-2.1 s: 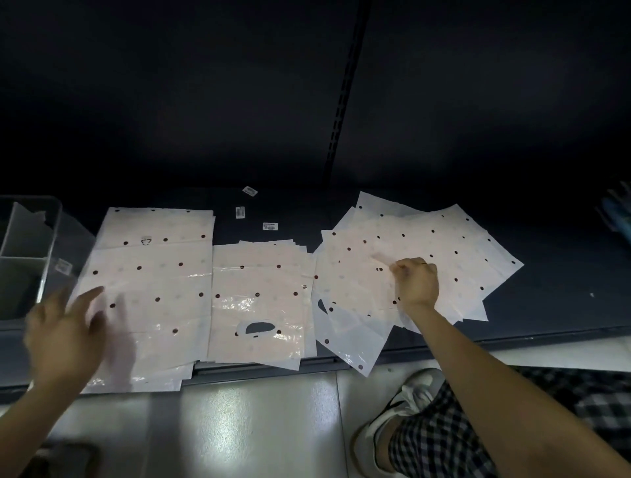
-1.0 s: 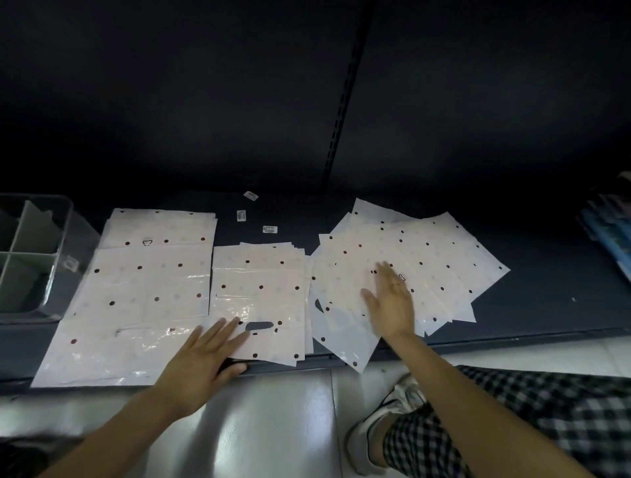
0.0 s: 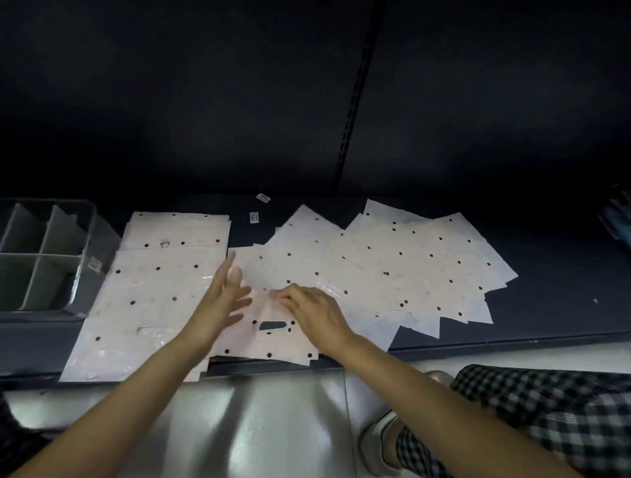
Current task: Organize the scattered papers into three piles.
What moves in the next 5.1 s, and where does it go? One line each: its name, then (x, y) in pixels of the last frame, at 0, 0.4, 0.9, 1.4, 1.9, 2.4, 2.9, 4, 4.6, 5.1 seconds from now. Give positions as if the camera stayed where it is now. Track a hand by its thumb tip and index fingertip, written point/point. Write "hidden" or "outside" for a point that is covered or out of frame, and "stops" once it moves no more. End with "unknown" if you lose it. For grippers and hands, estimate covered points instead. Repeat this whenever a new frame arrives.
large pink polka-dot bag: (311, 268) (266, 297) (167, 299) (165, 294) hidden hidden hidden hidden hidden hidden
large pink polka-dot bag: hidden hidden (401, 269) (287, 260) (175, 297) (160, 295) (143, 291) stops
small pink polka-dot bag: hidden hidden hidden hidden hidden (394, 279) (366, 268) (274, 306) (267, 303) (267, 303)
large pink polka-dot bag: hidden hidden hidden hidden hidden hidden hidden (389, 270) (343, 289) (258, 296)
left hand: (239, 269)/(240, 247) (200, 310)/(215, 291) (84, 319)/(101, 299) (195, 252)/(210, 247) (131, 290)/(148, 273) (153, 304)/(161, 289) (200, 315)/(208, 297) (252, 322)/(257, 300) (264, 330)/(271, 323) (206, 259)/(221, 254)
right hand: (281, 299)/(278, 294) (303, 297)/(300, 287) (408, 285)/(407, 280) (286, 315)/(270, 303) (363, 286)/(378, 260) (398, 289)/(405, 288) (341, 280)/(335, 267) (362, 276)/(354, 266) (328, 302)/(322, 286) (257, 352)/(230, 349)

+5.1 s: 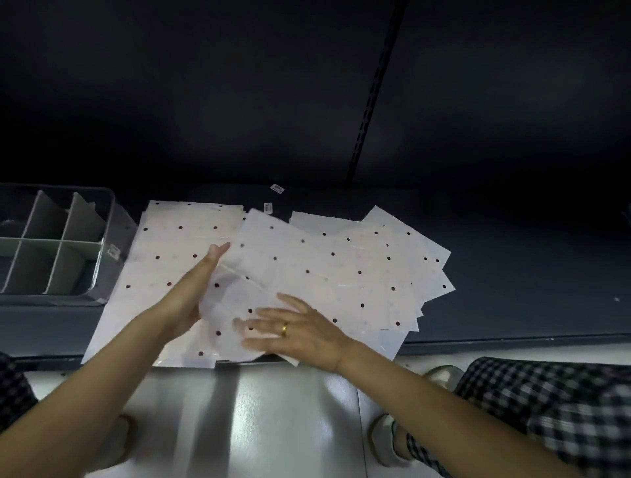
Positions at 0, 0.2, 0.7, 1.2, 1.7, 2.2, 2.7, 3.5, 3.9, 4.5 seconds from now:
large pink polka-dot bag: (276, 286) (245, 292) (183, 288) (171, 284) (171, 284) (171, 284) (171, 284) hidden hidden hidden
pink polka-dot bag: hidden hidden (390, 280) (279, 297) (286, 306) (286, 310) (279, 314) stops
large pink polka-dot bag: hidden hidden hidden hidden (375, 255) (371, 260) (275, 279) (187, 291) (178, 284) (178, 284)
small pink polka-dot bag: hidden hidden hidden hidden hidden hidden hidden (408, 259) (326, 250) (305, 269)
left hand: (225, 248)/(239, 243) (196, 283)/(208, 265) (130, 295)/(130, 275) (249, 293)/(243, 270) (253, 301)/(243, 280) (267, 307)/(257, 291) (238, 281)/(210, 256) (159, 295)/(152, 280) (201, 269)/(204, 259) (263, 284)/(252, 264)
right hand: (273, 341)/(247, 337) (278, 338)/(271, 297) (374, 287)/(366, 274) (290, 338)/(269, 315) (347, 293)/(350, 273) (375, 271)/(372, 273) (266, 311)/(263, 297) (410, 264)/(407, 269) (331, 277)/(319, 268) (390, 281)/(404, 262)

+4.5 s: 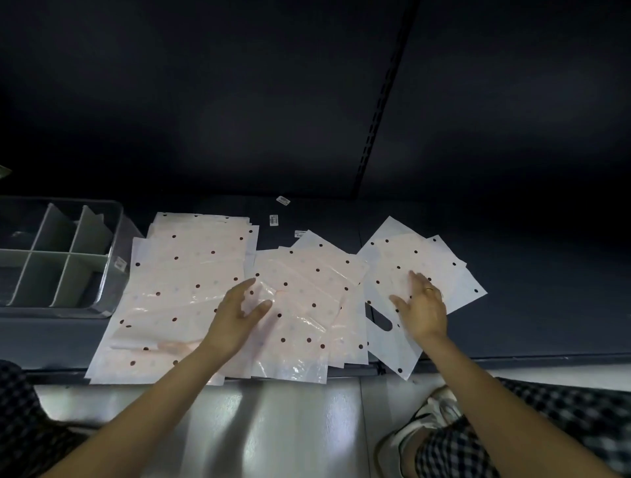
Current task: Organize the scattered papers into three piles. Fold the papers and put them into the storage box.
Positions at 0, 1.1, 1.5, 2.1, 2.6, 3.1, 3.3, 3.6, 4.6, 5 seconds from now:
small pink polka-dot bag: (311, 284) (309, 249) (292, 298) (295, 311) (295, 311) (295, 311) (295, 311) (295, 311) hidden hidden
pink polka-dot bag: hidden hidden (422, 275) (387, 273) (296, 316) (191, 310) (180, 290) stops
pink polka-dot bag with recycling mark: (406, 306) (406, 306) (406, 306) (406, 306) (406, 306) (412, 319) (405, 312) (391, 310) outside outside
left hand: (268, 298)/(257, 278) (280, 276)/(279, 238) (263, 307)/(255, 294) (234, 303)/(222, 280) (275, 346)/(272, 314) (216, 351)/(210, 323) (214, 356)/(209, 324) (211, 354)/(210, 321) (184, 316)/(188, 294) (122, 345)/(124, 333)
right hand: (397, 295)/(411, 276) (350, 205)/(329, 211) (381, 270)/(395, 257) (367, 276)/(358, 267) (366, 314)/(374, 287) (412, 306)/(421, 307) (379, 324)/(388, 300) (394, 315)/(402, 306) (287, 271)/(290, 278) (164, 316)/(165, 321)

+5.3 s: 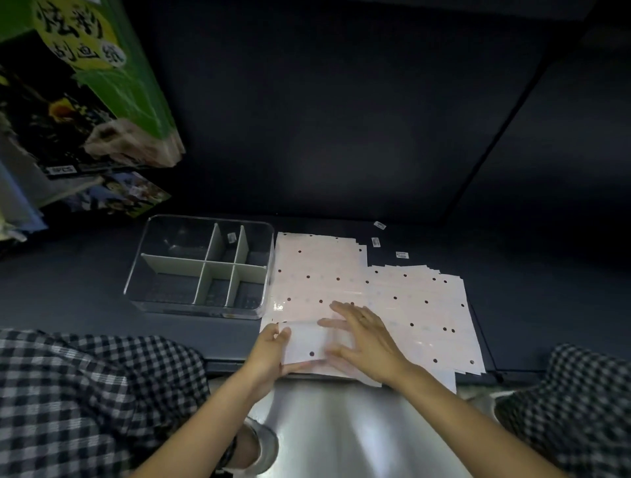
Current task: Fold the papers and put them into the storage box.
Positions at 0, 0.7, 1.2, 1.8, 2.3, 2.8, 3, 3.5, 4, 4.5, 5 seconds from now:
pink polka-dot bag with recycling mark: (314, 343) (302, 314) (309, 276) (313, 279) (325, 285) (330, 287) (326, 288) (322, 291) (332, 296) (337, 311) (336, 311)
left hand: (288, 328)/(295, 333) (297, 311)/(314, 310) (280, 286)/(271, 270) (307, 325)/(310, 294) (292, 305)/(314, 296) (324, 327)/(322, 294) (329, 339)/(328, 305) (329, 342)/(331, 310) (328, 333)/(327, 313) (319, 333)/(322, 334) (324, 327)/(322, 312)
right hand: (324, 344)/(327, 306) (334, 333)/(331, 302) (355, 277)/(358, 285) (337, 327)/(341, 289) (368, 313)/(355, 310) (359, 290)/(369, 290) (359, 292)/(371, 271) (352, 301)/(360, 280) (373, 321)/(367, 313) (342, 347)/(339, 324) (350, 320)/(360, 331)

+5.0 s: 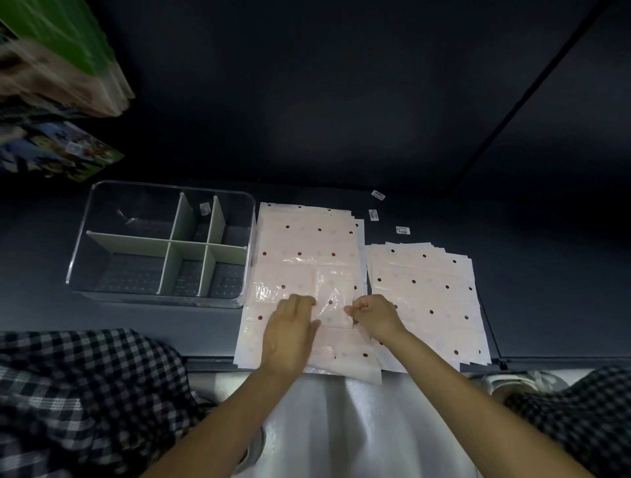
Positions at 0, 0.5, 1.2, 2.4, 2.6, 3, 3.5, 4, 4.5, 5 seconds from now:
pink polka-dot bag: (296, 286) (296, 286) (296, 286) (296, 286) (296, 286) (296, 286) (296, 286) (311, 313) (334, 311) (322, 288)
pink polka-dot bag with recycling mark: (332, 306) (327, 301) (328, 303) (138, 216) (125, 215) (106, 217) (109, 223) stops
left hand: (316, 317)/(314, 300) (342, 360)/(347, 319) (319, 328)/(323, 315) (192, 304)/(177, 285) (185, 314)/(173, 301) (184, 313)/(174, 301) (181, 280)/(175, 268) (285, 364)/(293, 328) (306, 325)/(312, 295) (311, 351)/(317, 320)
right hand: (345, 306)/(356, 320) (325, 296)/(314, 285) (348, 336)/(337, 306) (124, 209)/(130, 211) (85, 213)/(114, 214) (61, 227)/(89, 238) (148, 217)/(166, 224) (352, 395)/(345, 333) (362, 297)/(363, 307) (372, 259)/(379, 254)

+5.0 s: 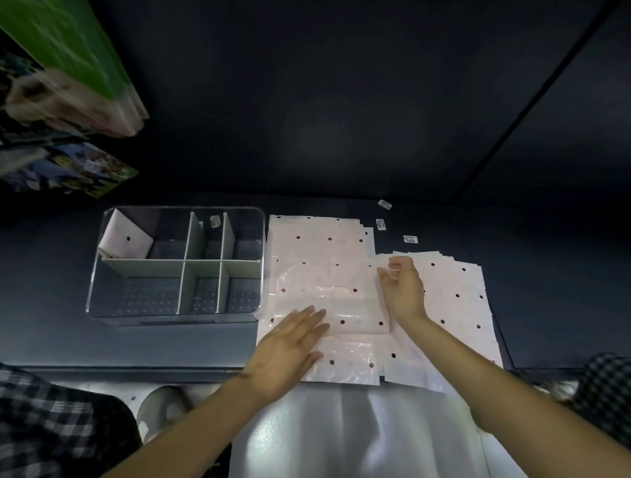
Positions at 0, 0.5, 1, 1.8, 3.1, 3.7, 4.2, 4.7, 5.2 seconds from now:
pink polka-dot bag: (330, 299) (328, 305) (336, 310) (332, 303) (333, 316) (341, 311) stops
left hand: (320, 361)/(326, 330) (319, 350)/(322, 314) (309, 316)/(319, 299) (329, 346)/(331, 305) (329, 346)/(332, 332) (319, 330)/(315, 325) (355, 378)/(354, 328) (359, 386)/(358, 332) (341, 351)/(333, 323)
right hand: (380, 269)/(387, 263) (359, 327)/(356, 311) (366, 311)/(359, 320) (359, 281)/(360, 267) (344, 357)/(343, 352) (352, 316)/(368, 331) (348, 289)/(343, 293) (341, 268)/(335, 264) (357, 365)/(347, 335)

